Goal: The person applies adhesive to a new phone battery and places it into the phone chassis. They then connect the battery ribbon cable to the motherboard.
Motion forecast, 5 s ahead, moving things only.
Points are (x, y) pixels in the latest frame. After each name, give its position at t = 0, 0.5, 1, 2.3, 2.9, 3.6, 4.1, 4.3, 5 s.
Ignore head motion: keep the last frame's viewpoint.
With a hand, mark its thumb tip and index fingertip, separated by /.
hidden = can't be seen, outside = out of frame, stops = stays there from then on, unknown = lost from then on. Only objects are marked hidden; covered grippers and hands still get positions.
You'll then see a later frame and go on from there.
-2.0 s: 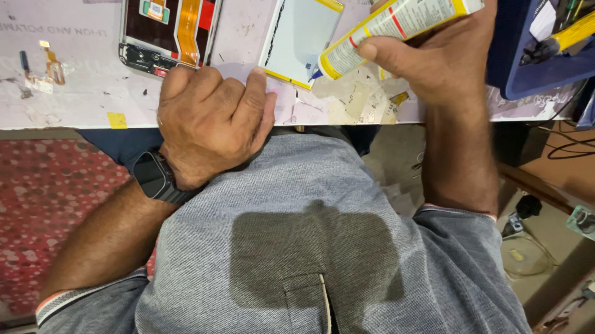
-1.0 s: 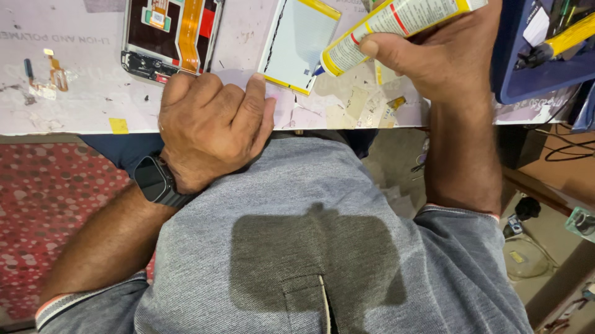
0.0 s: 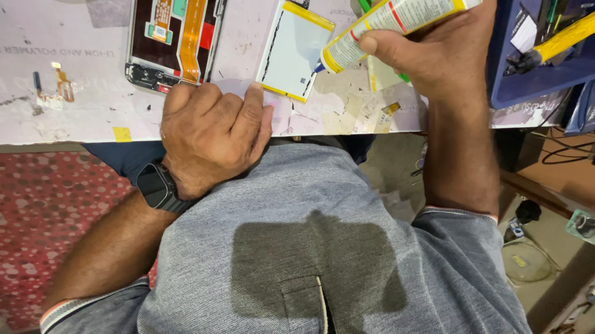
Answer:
yellow and white glue tube: (398, 19) (402, 15) (403, 11) outside outside (410, 3) outside outside (468, 23)
small white glue cap: hidden hidden hidden (357, 51) (357, 51) (357, 51) (357, 51) (357, 51) (363, 26)
left hand: (269, 105)/(258, 85) (269, 106)/(258, 86) (271, 104)/(258, 85) (268, 109)/(257, 89) (268, 109)/(257, 89) (268, 107)/(256, 87) (267, 108)/(256, 90) (267, 106)/(256, 89) (332, 34)/(331, 31)
right hand: (370, 42)/(394, 2) (375, 32)/(397, 7) (377, 28)/(398, 6) (382, 10)/outside outside (381, 20)/outside outside (401, 1)/outside (505, 31)/(474, 19)

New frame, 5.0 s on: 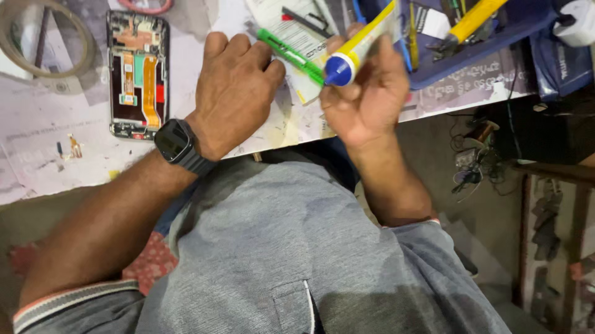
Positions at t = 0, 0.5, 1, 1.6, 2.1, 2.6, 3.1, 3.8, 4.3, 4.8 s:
yellow and white glue tube: (361, 45) (378, 35) (314, 26) (308, 23) (310, 24) (309, 26) (328, 32) (321, 18) (315, 18) (310, 49)
small white glue cap: (275, 66) (255, 47) (239, 61) (240, 54) (241, 54) (240, 54) (225, 53) (252, 50) (262, 75) hidden
left hand: (269, 76)/(270, 75) (250, 60)/(251, 45) (221, 65)/(229, 71) (226, 58)/(235, 57) (228, 54)/(238, 56) (230, 53)/(234, 58) (219, 47)/(224, 62) (247, 46)/(238, 58) (264, 80)/(244, 54) (214, 123)/(197, 107)
right hand: (391, 42)/(362, 40) (367, 42)/(349, 20) (336, 25)/(303, 15) (332, 25)/(301, 17) (330, 22)/(299, 18) (327, 29)/(300, 12) (308, 45)/(321, 7) (298, 42)/(294, 23) (284, 45)/(295, 16) (321, 60)/(327, 23)

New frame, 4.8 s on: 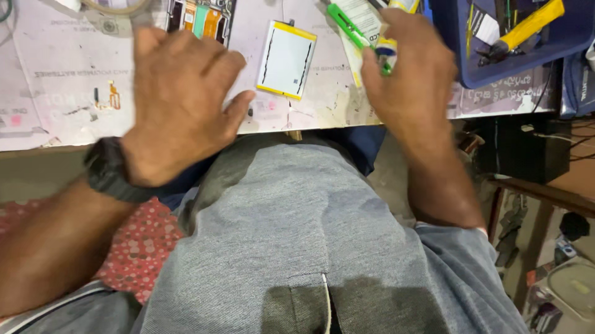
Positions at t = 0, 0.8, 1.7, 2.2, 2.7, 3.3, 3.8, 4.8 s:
white phone battery with yellow ends: (286, 60) (293, 68) (269, 88) (257, 98) (253, 96) (232, 10) (279, 61) (288, 78)
left hand: (243, 96)/(231, 75) (265, 89)/(267, 80) (261, 120)/(269, 100) (249, 122)/(256, 112) (231, 124)/(228, 110) (192, 32)/outside (243, 91)/(233, 81) (256, 119)/(224, 148)
right hand: (366, 48)/(386, 9) (323, 48)/(325, 44) (320, 71)/(340, 74) (304, 72)/(297, 72) (333, 79)/(342, 52) (261, 57)/(266, 53) (273, 64)/(267, 27) (296, 38)/(264, 15)

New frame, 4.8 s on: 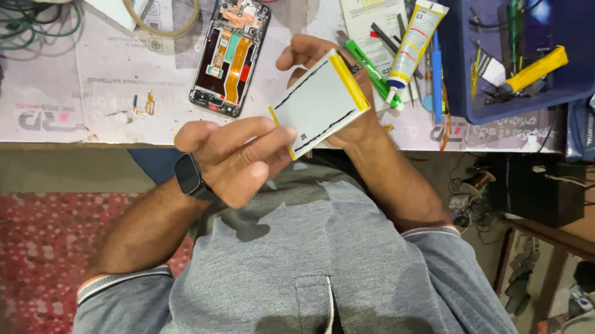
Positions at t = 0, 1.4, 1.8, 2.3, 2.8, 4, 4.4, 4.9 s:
white phone battery with yellow ends: (320, 104) (336, 64) (340, 73) (343, 78) (344, 81) (308, 73) (307, 71) (303, 67)
open phone chassis: (230, 56) (230, 56) (243, 46) (242, 51) (253, 73) (282, 72) (285, 66) (283, 62)
left hand: (284, 136)/(260, 160) (231, 71)/(201, 32) (251, 57)/(222, 33) (250, 59)/(225, 40) (255, 59)/(243, 50) (256, 39)/(291, 45) (260, 39)/(294, 41) (263, 35)/(301, 33)
right hand: (325, 68)/(299, 46) (376, 73)/(368, 65) (365, 83)/(374, 78) (376, 88)/(375, 85) (373, 88)/(379, 77) (334, 64)/(346, 47) (328, 60)/(332, 47) (323, 59)/(325, 33)

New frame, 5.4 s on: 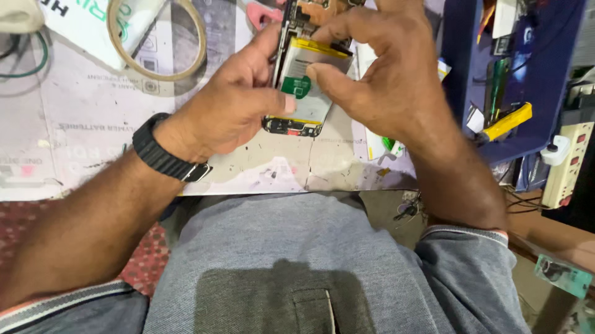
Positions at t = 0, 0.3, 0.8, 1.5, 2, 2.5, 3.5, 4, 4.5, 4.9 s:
white phone battery with yellow ends: (307, 82) (307, 82) (304, 82) (306, 78) (240, 139) (249, 121) (282, 110) (279, 96) (276, 90) (272, 84)
open phone chassis: (307, 58) (311, 57) (310, 55) (308, 63) (234, 117) (248, 97) (292, 82) (281, 86) (278, 83) (274, 72)
left hand: (293, 107)/(310, 23) (290, 111)/(314, 27) (288, 108)/(305, 26) (288, 103)/(303, 36) (232, 146)/(242, 95) (238, 112)/(260, 84) (276, 102)/(299, 84) (261, 69)/(293, 78) (273, 85)/(285, 66) (255, 63)/(291, 60)
right hand: (319, 73)/(329, 43) (346, 66)/(373, 6) (398, 80)/(374, 62) (331, 118)/(358, 86) (266, 167)/(265, 143) (267, 138)/(269, 121) (301, 112)/(324, 79) (283, 127)/(295, 114) (281, 124)/(284, 115) (276, 122)/(282, 114)

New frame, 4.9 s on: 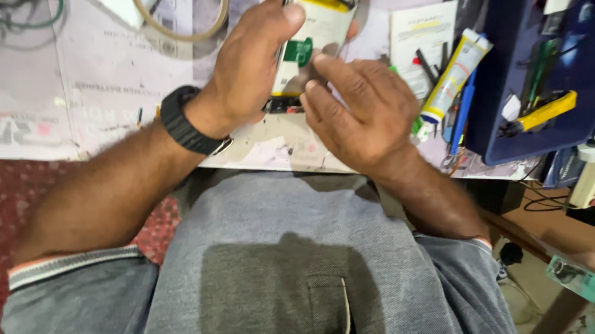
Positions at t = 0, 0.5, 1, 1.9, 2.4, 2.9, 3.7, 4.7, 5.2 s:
white phone battery with yellow ends: (310, 46) (312, 53) (319, 63) (294, 42) (316, 51) (375, 66) (365, 19) (363, 29) (379, 33)
open phone chassis: (313, 30) (320, 22) (332, 31) (284, 15) (292, 32) (360, 68) (357, 21) (350, 28) (359, 26)
left hand: (292, 16)/(337, 16) (307, 48)/(341, 15) (317, 62)/(346, 27) (281, 34)/outside (254, 46)/(303, 18) (296, 33)/(348, 64) (326, 66)/(360, 28) (325, 64)/(354, 29) (329, 61)/(359, 22)
right hand: (307, 94)/(317, 86) (313, 95)/(320, 85) (360, 41)/(385, 4) (303, 105)/(346, 56) (329, 96)/(329, 62) (402, 81)/(427, 16) (364, 52)/(410, 1) (390, 47)/(414, 23) (408, 57)/(463, 6)

